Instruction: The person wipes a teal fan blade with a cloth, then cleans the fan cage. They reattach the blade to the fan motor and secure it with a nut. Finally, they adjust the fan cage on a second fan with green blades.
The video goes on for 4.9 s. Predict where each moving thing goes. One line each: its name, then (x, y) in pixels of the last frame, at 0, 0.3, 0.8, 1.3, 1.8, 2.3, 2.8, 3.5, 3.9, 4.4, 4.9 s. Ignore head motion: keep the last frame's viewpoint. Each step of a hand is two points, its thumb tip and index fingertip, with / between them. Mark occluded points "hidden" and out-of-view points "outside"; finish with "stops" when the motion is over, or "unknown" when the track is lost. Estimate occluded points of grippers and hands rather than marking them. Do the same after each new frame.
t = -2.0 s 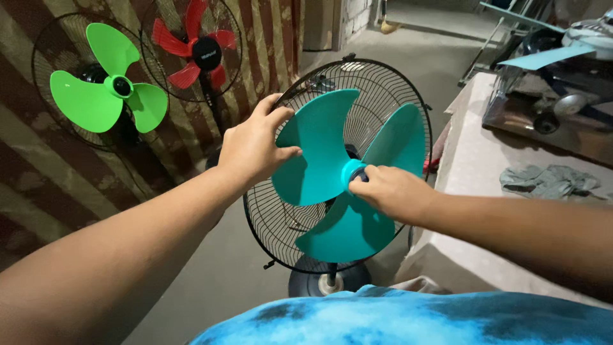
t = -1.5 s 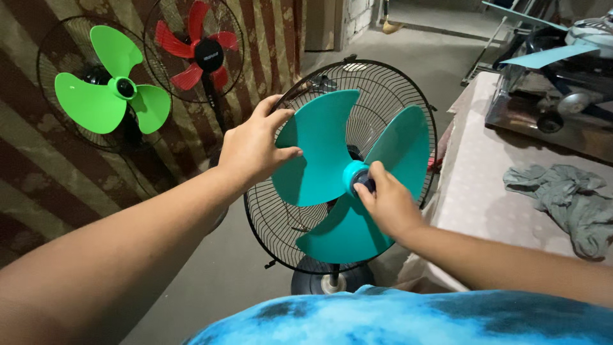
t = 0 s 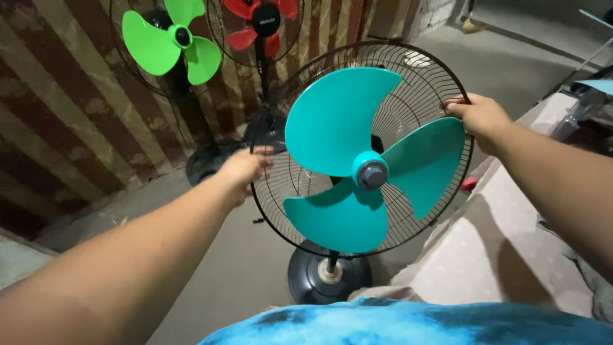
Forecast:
stand fan with teal blades: (362, 161) (363, 166) (360, 174) (355, 174) (356, 174) (294, 139) (160, 99) outside outside outside outside
dark gray blade nut: (373, 174) (372, 180) (364, 187) (359, 189) (360, 190) (298, 150) (160, 104) outside outside outside outside
left hand: (266, 166)/(273, 156) (259, 162)/(274, 151) (256, 169)/(269, 154) (256, 166)/(268, 154) (255, 158)/(256, 166) (177, 150)/(183, 158) (36, 129)/(46, 133) outside outside outside (101, 28)/(92, 27)
right hand: (448, 107)/(442, 105) (454, 112)/(446, 109) (459, 125)/(452, 118) (455, 125)/(448, 118) (452, 136)/(450, 138) (381, 79)/(380, 80) (233, 39)/(234, 41) (39, 30)/(43, 33) (6, 32)/(12, 35) (23, 38)/(36, 43) outside

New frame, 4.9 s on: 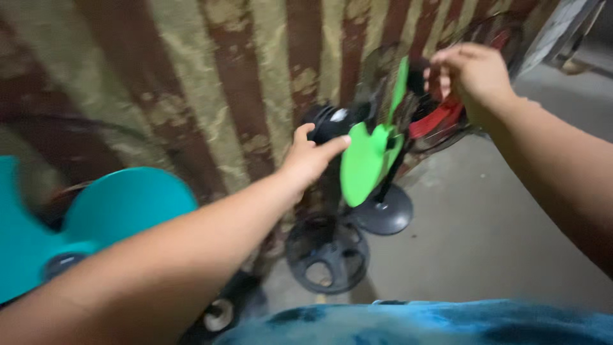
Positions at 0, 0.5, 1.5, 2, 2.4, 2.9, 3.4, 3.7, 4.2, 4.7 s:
stand fan with green blades: (372, 144) (376, 137) (425, 181) outside outside outside outside outside outside outside
black blade nut: (391, 143) (376, 147) (412, 191) outside outside outside outside outside outside outside
left hand: (341, 142)/(308, 126) (314, 125)/(304, 119) (337, 135)/(336, 135) outside/(597, 174) outside outside outside outside outside outside
right hand: (438, 60)/(432, 63) (437, 104)/(431, 102) (520, 137)/(521, 141) outside outside outside outside outside outside outside

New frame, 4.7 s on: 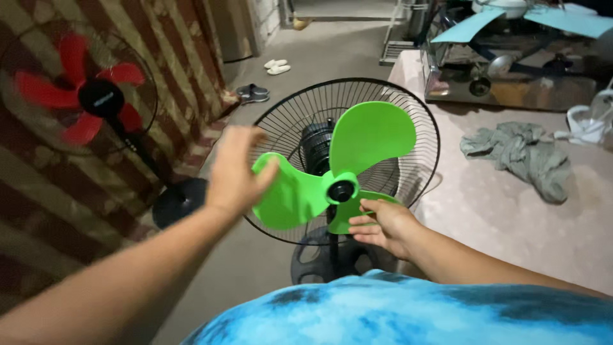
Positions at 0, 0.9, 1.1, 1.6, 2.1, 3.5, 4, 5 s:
stand fan with green blades: (337, 177) (337, 170) (337, 167) (343, 167) (341, 163) (341, 165) (339, 161) (350, 164)
black blade nut: (341, 191) (347, 179) (347, 175) (347, 174) (351, 173) (349, 174) (346, 168) (359, 173)
left hand: (275, 163)/(261, 136) (281, 83)/(284, 106) (280, 77)/(284, 104) (287, 102)/(271, 81) (311, 163)/(298, 164) (311, 174)/(301, 170) (312, 174)/(302, 170) (316, 182)/(306, 183)
right hand: (367, 199)/(362, 208) (352, 178)/(347, 184) (350, 175)/(347, 182) (348, 168)/(349, 178) (351, 166)/(351, 176) (345, 173)/(362, 171) (341, 175)/(352, 165) (373, 171)/(377, 176)

